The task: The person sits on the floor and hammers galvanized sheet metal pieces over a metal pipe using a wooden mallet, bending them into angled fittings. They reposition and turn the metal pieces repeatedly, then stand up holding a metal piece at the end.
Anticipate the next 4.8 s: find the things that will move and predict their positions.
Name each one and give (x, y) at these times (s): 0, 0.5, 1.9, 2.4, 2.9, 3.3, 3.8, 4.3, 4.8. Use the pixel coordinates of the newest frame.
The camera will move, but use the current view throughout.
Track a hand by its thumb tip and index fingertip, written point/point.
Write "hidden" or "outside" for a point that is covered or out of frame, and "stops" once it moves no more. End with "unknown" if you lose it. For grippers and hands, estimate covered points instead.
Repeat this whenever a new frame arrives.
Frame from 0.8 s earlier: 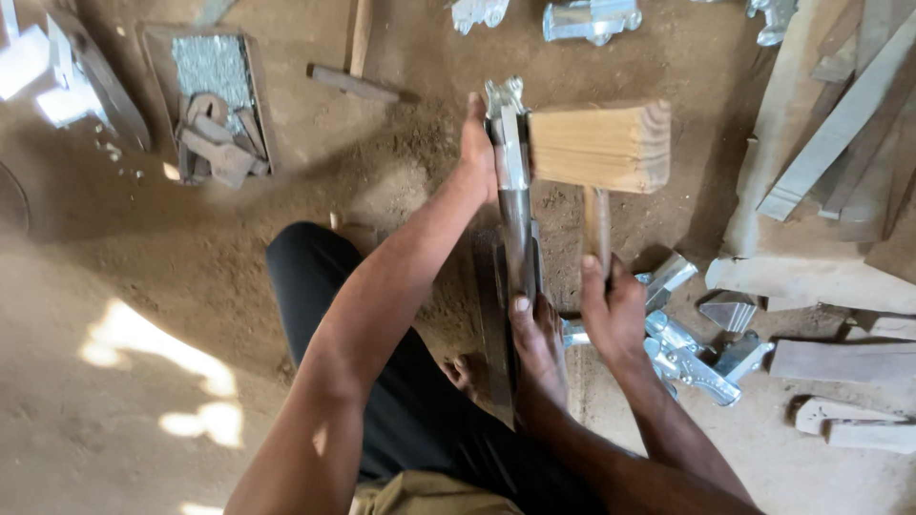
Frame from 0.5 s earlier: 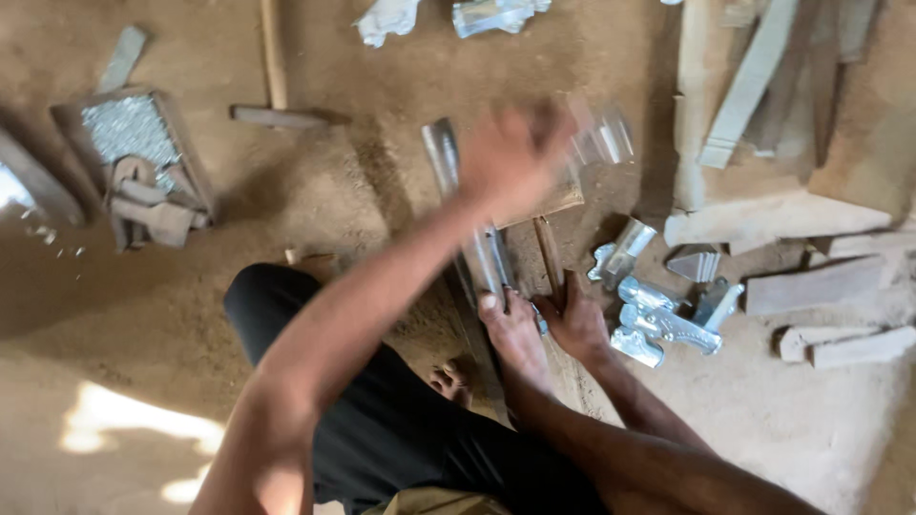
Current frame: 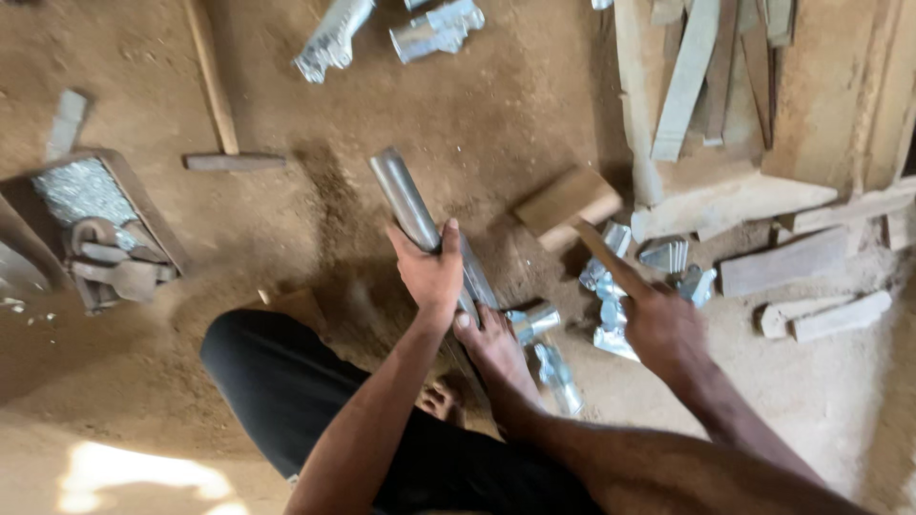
wooden mallet: (575, 215) (589, 262) hidden hidden hidden hidden hidden hidden hidden
steel pipe: (428, 243) (429, 246) (442, 466) outside outside outside outside outside outside
left hand: (454, 223)/(406, 219) (445, 232)/(417, 233) (513, 441)/(482, 437) outside outside outside outside outside outside
right hand: (626, 302)/(622, 268) (627, 316)/(610, 272) outside unknown

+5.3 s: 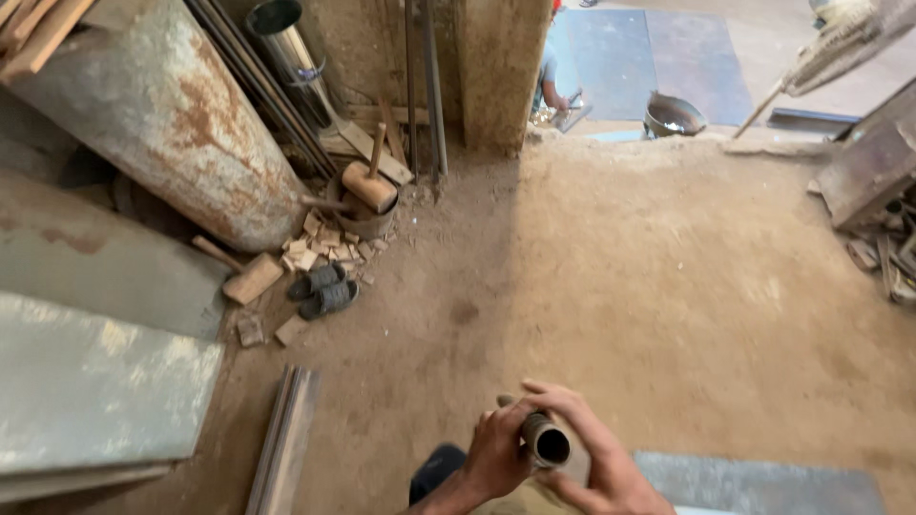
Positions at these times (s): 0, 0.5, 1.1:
steel pipe: (541, 435) (477, 168) (455, 65)
left hand: (542, 433)/(544, 411) (457, 193)/(448, 163) (410, 218)/(392, 218)
right hand: (543, 470)/(537, 403) (473, 175)/(479, 155) (445, 61)/(455, 55)

